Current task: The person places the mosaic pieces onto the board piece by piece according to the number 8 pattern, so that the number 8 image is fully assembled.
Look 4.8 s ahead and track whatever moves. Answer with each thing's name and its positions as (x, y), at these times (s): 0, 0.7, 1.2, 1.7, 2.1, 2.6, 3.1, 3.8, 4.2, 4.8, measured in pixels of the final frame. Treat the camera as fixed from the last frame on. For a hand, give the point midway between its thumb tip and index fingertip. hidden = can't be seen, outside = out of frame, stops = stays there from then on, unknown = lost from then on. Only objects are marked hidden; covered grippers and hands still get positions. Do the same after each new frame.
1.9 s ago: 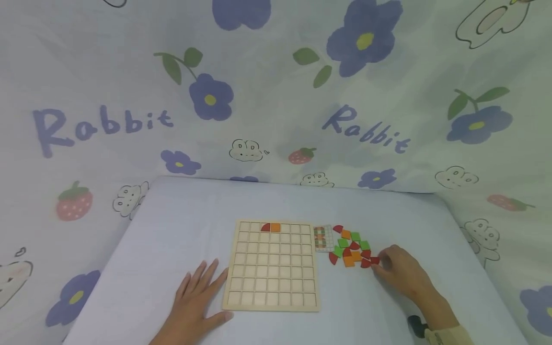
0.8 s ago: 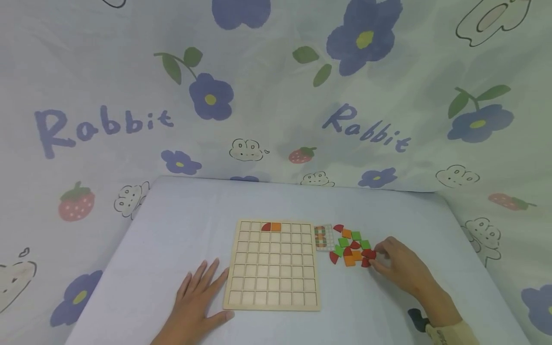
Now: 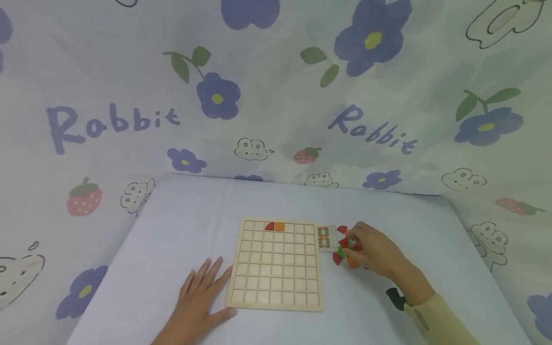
red quarter-circle mosaic piece: (344, 243) (318, 233) (298, 227) (290, 228) stops
right hand: (338, 250) (311, 239) (291, 231) (282, 233) (280, 233) (279, 233) (276, 232) (278, 231) (278, 231) (289, 232)

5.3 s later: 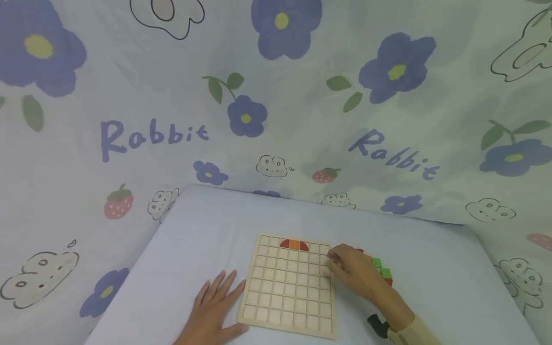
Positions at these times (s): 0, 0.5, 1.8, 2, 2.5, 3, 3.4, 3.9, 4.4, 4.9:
right hand: (319, 261) (344, 272) (362, 285) (364, 287) (365, 291) (368, 291) (369, 290) (374, 289) stops

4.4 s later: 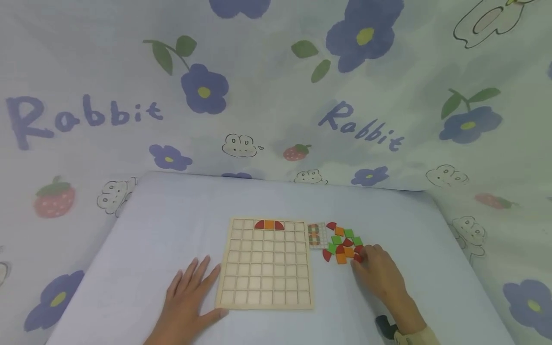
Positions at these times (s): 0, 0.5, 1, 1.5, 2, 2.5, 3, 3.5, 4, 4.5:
green square mosaic piece: (357, 241) (357, 241) (357, 241) (356, 240) (357, 241) (357, 241) (349, 237) (331, 237) (304, 237) (287, 235)
right hand: (349, 264) (349, 261) (352, 245) (350, 245) (351, 248) (352, 249) (344, 244) (324, 243) (298, 242) (280, 239)

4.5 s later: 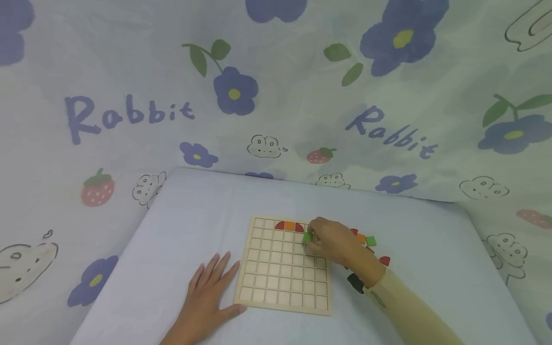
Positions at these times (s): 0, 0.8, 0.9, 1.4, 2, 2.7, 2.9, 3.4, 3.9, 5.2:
right hand: (300, 241) (291, 241) (291, 241) (290, 240) (293, 239) (315, 248) (325, 251) (354, 256) (375, 261) (376, 265)

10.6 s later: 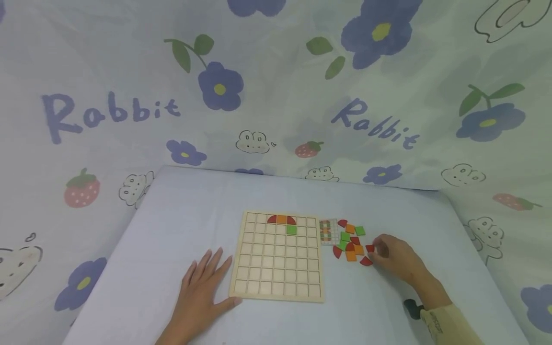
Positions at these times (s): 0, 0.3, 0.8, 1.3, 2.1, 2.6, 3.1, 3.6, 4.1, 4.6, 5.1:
red quarter-circle mosaic piece: (370, 248) (370, 247) (369, 247) (370, 246) (347, 240) (315, 236) (296, 238) (292, 239) stops
right hand: (363, 254) (363, 254) (362, 254) (362, 252) (339, 246) (308, 243) (288, 243) stops

